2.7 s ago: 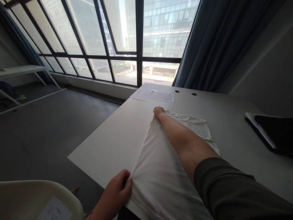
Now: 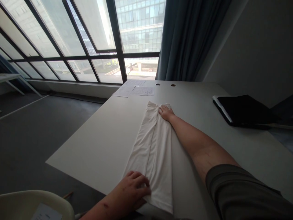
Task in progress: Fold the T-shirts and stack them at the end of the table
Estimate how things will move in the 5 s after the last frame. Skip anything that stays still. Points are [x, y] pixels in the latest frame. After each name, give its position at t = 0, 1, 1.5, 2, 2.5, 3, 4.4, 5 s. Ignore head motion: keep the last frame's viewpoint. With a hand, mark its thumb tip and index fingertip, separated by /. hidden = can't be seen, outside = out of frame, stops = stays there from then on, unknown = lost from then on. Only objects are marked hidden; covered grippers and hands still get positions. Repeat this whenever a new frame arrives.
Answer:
white T-shirt: [153, 147] [155, 143] [154, 148] [156, 153] [157, 144] [155, 145] [156, 154] [156, 156]
left hand: [145, 199]/[150, 194] [144, 186]/[151, 174] [117, 183]/[130, 179] [132, 181]/[135, 179] [139, 160]/[139, 150] [137, 172]/[138, 157] [145, 125]/[144, 119] [146, 138]/[148, 137]
right hand: [160, 111]/[160, 108] [161, 184]/[152, 175] [166, 204]/[156, 196] [178, 199]/[178, 203] [174, 169]/[171, 158] [168, 180]/[163, 164] [172, 127]/[172, 123] [173, 141]/[170, 142]

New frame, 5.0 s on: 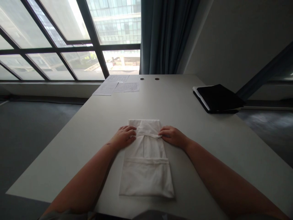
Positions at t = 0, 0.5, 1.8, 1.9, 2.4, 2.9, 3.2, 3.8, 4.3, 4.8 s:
white T-shirt: [146, 155] [145, 155] [145, 152] [145, 152] [146, 154] [148, 163] [147, 150] [148, 147] stops
left hand: [134, 138]/[136, 137] [141, 128]/[141, 121] [126, 178]/[135, 169] [127, 179]/[134, 170] [124, 185]/[134, 180] [124, 180]/[128, 175] [131, 135]/[132, 135] [132, 132]/[133, 132] [133, 130]/[134, 128] [141, 142]/[137, 131]
right hand: [161, 137]/[159, 138] [152, 131]/[150, 122] [168, 173]/[157, 170] [169, 173]/[157, 165] [171, 181]/[163, 181] [178, 183]/[175, 181] [164, 137]/[163, 134] [165, 134]/[163, 134] [165, 131]/[162, 130] [153, 144]/[153, 132]

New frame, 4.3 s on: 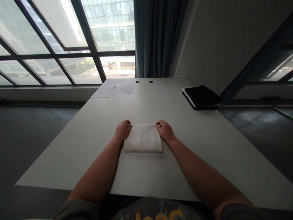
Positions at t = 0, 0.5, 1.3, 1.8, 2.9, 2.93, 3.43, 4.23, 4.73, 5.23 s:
white T-shirt: [143, 138] [143, 139] [147, 139] [146, 138] [184, 126] [186, 125] [193, 63] [202, 93] stops
left hand: [130, 125]/[131, 124] [137, 136]/[134, 127] [142, 126]/[142, 122] [141, 125]/[141, 125] [142, 131]/[144, 125] [142, 131]/[144, 125] [142, 130]/[144, 124] [142, 129]/[144, 123] [143, 130]/[142, 123] [143, 138]/[140, 129]
right hand: [158, 125]/[155, 125] [147, 137]/[148, 127] [153, 130]/[154, 127] [155, 128]/[156, 118] [188, 115]/[179, 115] [188, 113]/[180, 113] [207, 69]/[209, 61] [194, 111]/[201, 105] [159, 129]/[162, 121] [153, 138]/[156, 128]

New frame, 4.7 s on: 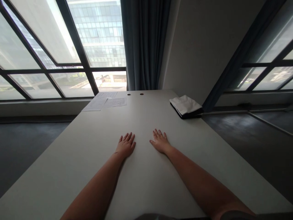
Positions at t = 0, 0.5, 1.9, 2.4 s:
left hand: [134, 143]/[134, 135] [135, 151]/[131, 142] [125, 146]/[120, 140] [125, 147]/[120, 140]
right hand: [150, 140]/[154, 132] [144, 150]/[148, 139] [147, 149]/[149, 139] [147, 150]/[149, 139]

